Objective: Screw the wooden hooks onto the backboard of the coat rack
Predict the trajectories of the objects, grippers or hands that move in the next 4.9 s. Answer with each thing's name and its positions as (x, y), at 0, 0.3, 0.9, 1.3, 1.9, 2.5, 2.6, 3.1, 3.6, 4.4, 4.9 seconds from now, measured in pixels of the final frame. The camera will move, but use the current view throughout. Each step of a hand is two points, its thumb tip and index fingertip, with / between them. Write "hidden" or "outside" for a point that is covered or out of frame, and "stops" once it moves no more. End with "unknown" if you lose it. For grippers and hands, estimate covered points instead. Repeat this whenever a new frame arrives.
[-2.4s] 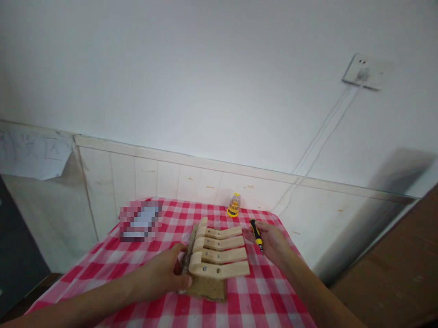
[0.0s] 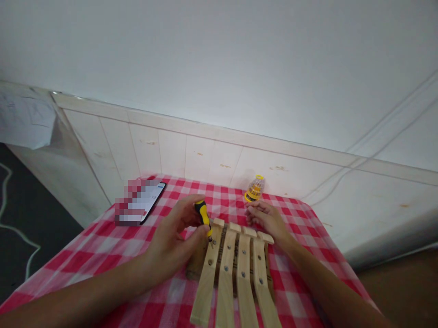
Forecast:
yellow and black screwdriver: (205, 217) (216, 218) (206, 220) (204, 221) (201, 221) (200, 219) (200, 221) (201, 221) (208, 223) (226, 234) (225, 229)
wooden coat rack with four hooks: (234, 271) (235, 271) (234, 271) (231, 272) (230, 273) (232, 272) (232, 273) (229, 276) (233, 275) stops
left hand: (205, 225)/(205, 200) (214, 225)/(223, 202) (204, 227)/(203, 202) (202, 229)/(201, 203) (200, 230)/(196, 202) (198, 230)/(195, 201) (199, 230)/(195, 201) (198, 231)/(194, 201) (206, 230)/(206, 204) (235, 220)/(237, 221) (230, 219)/(234, 217)
right hand: (248, 206)/(249, 208) (246, 210)/(246, 214) (243, 226)/(238, 225) (250, 214)/(231, 227) (227, 223)/(213, 216) (221, 221)/(207, 217) (221, 225)/(205, 220) (225, 227)/(214, 224) stops

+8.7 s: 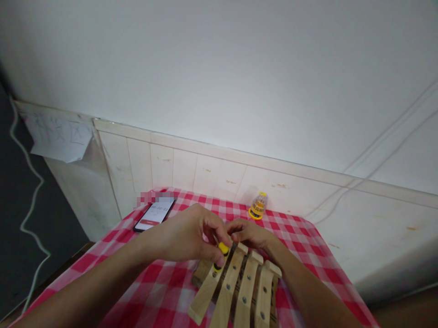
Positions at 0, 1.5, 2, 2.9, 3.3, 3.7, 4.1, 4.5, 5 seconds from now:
left hand: (228, 264)/(232, 249) (225, 263)/(239, 253) (236, 274)/(242, 257) (228, 262)/(240, 259) (240, 270)/(244, 265) (240, 275)/(228, 246) (235, 275)/(229, 252) (232, 274)/(226, 249) (227, 269)/(233, 255)

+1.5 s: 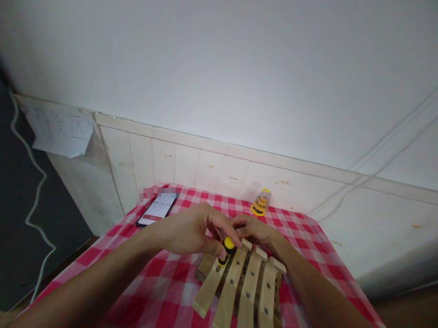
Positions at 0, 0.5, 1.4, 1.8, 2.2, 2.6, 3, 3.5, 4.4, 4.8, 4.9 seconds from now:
left hand: (230, 260)/(244, 250) (242, 271)/(248, 254) (233, 259)/(245, 256) (246, 267)/(250, 263) (246, 273)/(233, 243) (241, 272)/(234, 248) (237, 271)/(231, 246) (233, 266)/(237, 252) (236, 263)/(241, 247) (234, 265)/(252, 251) (232, 263)/(252, 251)

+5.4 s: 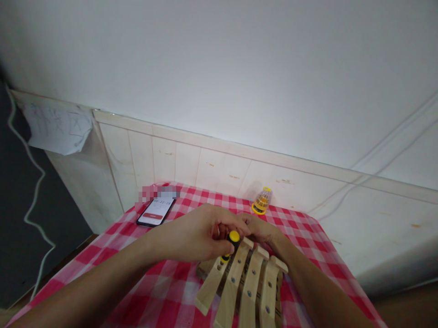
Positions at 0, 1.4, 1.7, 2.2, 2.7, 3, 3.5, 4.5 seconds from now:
left hand: (230, 248)/(253, 245) (240, 257)/(242, 246) (242, 243)/(244, 241) (243, 260)/(252, 249) (239, 264)/(252, 249) (237, 262)/(250, 253) (243, 254)/(253, 253) (241, 259)/(243, 247)

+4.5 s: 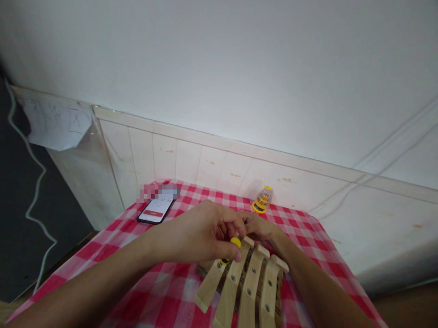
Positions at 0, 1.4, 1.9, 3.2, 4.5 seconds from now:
left hand: (242, 258)/(245, 246) (246, 262)/(254, 254) (236, 251)/(254, 253) (243, 259)/(253, 249) (247, 244)/(247, 250)

